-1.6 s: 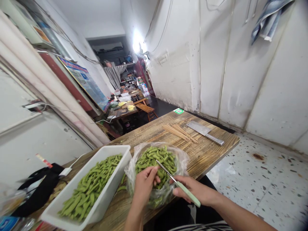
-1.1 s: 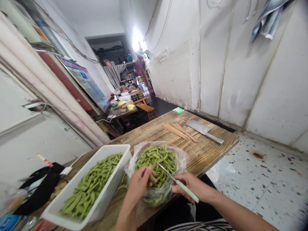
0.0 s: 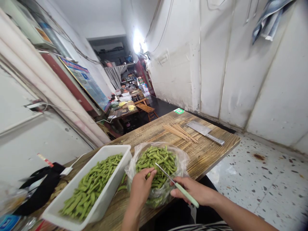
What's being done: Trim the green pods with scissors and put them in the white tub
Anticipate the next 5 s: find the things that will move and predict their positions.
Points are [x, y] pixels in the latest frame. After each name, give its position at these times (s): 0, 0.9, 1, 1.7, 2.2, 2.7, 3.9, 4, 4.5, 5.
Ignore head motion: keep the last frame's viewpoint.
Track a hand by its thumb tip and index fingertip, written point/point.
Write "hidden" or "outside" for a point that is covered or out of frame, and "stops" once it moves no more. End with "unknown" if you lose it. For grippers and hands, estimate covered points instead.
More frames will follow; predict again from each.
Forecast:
scissors with pale green handles: [176, 184] [175, 183] [176, 180] [175, 180] [175, 179] [178, 177] [175, 181] [176, 179] [175, 181] [180, 175]
left hand: [156, 170]/[157, 169] [159, 171]/[158, 174] [156, 166]/[155, 168] [159, 166]/[154, 173] [147, 167]/[143, 171] [154, 167]/[153, 169] [158, 166]/[157, 165] [156, 165]/[156, 164] [161, 168]/[159, 172] [156, 161]/[157, 161]
right hand: [170, 194]/[170, 190] [170, 194]/[176, 191] [171, 187]/[172, 188] [170, 184]/[170, 187] [169, 184]/[171, 187] [173, 180]/[173, 184] [170, 185]/[172, 187] [171, 186]/[171, 186] [169, 192]/[170, 188] [174, 178]/[176, 182]

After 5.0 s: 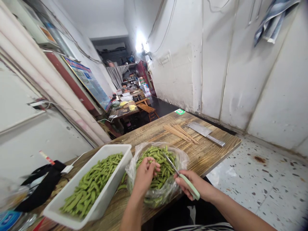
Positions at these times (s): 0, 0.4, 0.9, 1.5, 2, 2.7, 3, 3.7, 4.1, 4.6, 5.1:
scissors with pale green handles: [180, 175] [184, 174] [181, 177] [177, 178] [177, 179] [181, 174] [180, 177] [176, 181] stops
green bean pod: hidden hidden hidden hidden hidden hidden hidden [158, 172] [155, 168] [158, 170] [130, 165]
left hand: [157, 161]/[157, 161] [161, 162]/[163, 162] [161, 163]/[162, 164] [162, 163]/[161, 167] [160, 159]/[156, 167] [104, 167]/[96, 165] [143, 167]/[147, 166] [162, 166]/[161, 171] [161, 165]/[159, 169] [164, 167]/[162, 170] [132, 165]/[130, 164]
right hand: [174, 179]/[176, 182] [179, 176]/[180, 181] [175, 180]/[175, 182] [172, 182]/[173, 185] [172, 182]/[171, 186] [176, 176]/[175, 181] [175, 180]/[174, 184] [171, 188]/[171, 188] [170, 187]/[172, 189] [172, 186]/[172, 191] [171, 183]/[174, 191]

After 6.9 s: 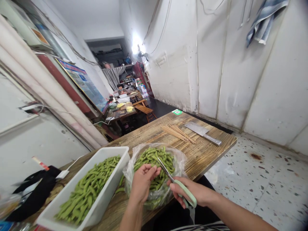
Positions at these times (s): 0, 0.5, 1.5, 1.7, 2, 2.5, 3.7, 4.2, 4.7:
scissors with pale green handles: [174, 181] [174, 182] [179, 178] [179, 178] [177, 179] [174, 181] [182, 173] [184, 174] [176, 178]
green bean pod: hidden hidden hidden hidden hidden hidden hidden [162, 159] [156, 159]
left hand: [159, 166]/[154, 167] [148, 167]/[145, 168] [154, 159]/[158, 161] [153, 162]/[157, 163] [158, 166]/[159, 168] [161, 167]/[160, 173] [157, 156]/[156, 159] [165, 158]/[162, 161] [159, 157]/[155, 163]
right hand: [169, 185]/[170, 190] [169, 185]/[172, 191] [174, 180]/[175, 187] [174, 180]/[177, 188] [172, 183]/[176, 190] [168, 184]/[175, 190] [177, 174]/[180, 183] [180, 176]/[179, 182] [170, 180]/[174, 190]

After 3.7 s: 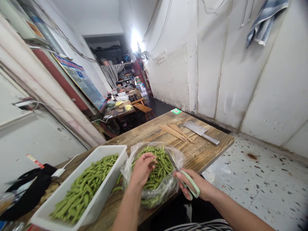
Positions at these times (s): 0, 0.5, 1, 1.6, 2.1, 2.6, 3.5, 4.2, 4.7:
scissors with pale green handles: [180, 172] [182, 173] [174, 177] [173, 177] [172, 178] [171, 179] [181, 172] [175, 175] [171, 178]
green bean pod: hidden [161, 158] [154, 158] [151, 159] [151, 167] [149, 169] hidden hidden hidden
left hand: [155, 155]/[154, 157] [163, 157]/[160, 160] [157, 156]/[154, 162] [153, 159]/[152, 154] [156, 164]/[158, 169] [150, 165]/[151, 170] [159, 162]/[161, 163] [160, 164]/[159, 163] [159, 168]/[158, 168]
right hand: [175, 173]/[178, 182] [178, 175]/[177, 181] [168, 179]/[172, 189] [167, 181]/[167, 183] [167, 185]/[167, 185] [164, 188]/[171, 187] [176, 173]/[176, 179] [170, 181]/[170, 182] [164, 182]/[168, 187]

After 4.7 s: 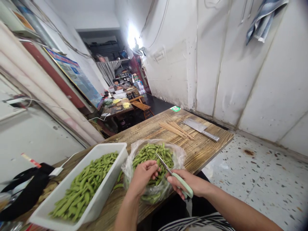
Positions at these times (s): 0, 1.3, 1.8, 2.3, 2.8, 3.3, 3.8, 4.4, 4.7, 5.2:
scissors with pale green handles: [172, 174] [172, 174] [181, 167] [183, 169] [181, 170] [174, 176] [175, 174] [174, 173] [181, 164] [184, 166]
green bean pod: hidden hidden hidden hidden [160, 158] [155, 165] [155, 162] [151, 163] hidden hidden
left hand: [161, 165]/[159, 165] [151, 159]/[148, 162] [143, 161]/[144, 159] [169, 163]/[170, 165] [166, 157]/[166, 161] [161, 164]/[161, 170] [158, 160]/[154, 164] [150, 160]/[147, 163] [109, 163]/[106, 161] [163, 162]/[165, 167]
right hand: [166, 178]/[169, 183] [167, 179]/[171, 182] [177, 168]/[175, 174] [179, 171]/[179, 176] [177, 174]/[175, 174] [168, 185]/[173, 184] [170, 177]/[171, 183] [170, 175]/[173, 181] [177, 165]/[181, 175] [181, 167]/[182, 175]

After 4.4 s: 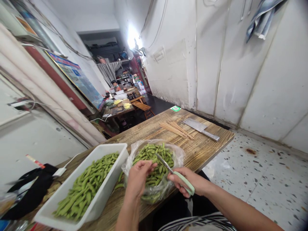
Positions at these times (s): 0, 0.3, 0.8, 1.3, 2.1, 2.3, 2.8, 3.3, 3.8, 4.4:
scissors with pale green handles: [174, 173] [181, 164] [183, 166] [176, 173] [174, 172] [174, 172] [173, 173] [171, 175] [178, 168] [174, 174]
green bean pod: hidden hidden hidden [156, 161] [157, 164] [158, 165] [152, 159] [149, 161] hidden hidden
left hand: [150, 160]/[147, 163] [109, 164]/[107, 161] [163, 162]/[165, 167] [159, 161]/[159, 164] [160, 162]/[159, 165] [161, 163]/[159, 166] [157, 159]/[153, 161] [152, 160]/[149, 161] [136, 163]/[139, 160] [156, 162]/[157, 165]
right hand: [169, 175]/[172, 181] [176, 165]/[180, 175] [180, 168]/[182, 175] [170, 176]/[174, 182] [168, 177]/[170, 180] [168, 176]/[173, 181] [169, 176]/[171, 182] [166, 177]/[171, 183] [175, 169]/[174, 178] [170, 181]/[168, 180]

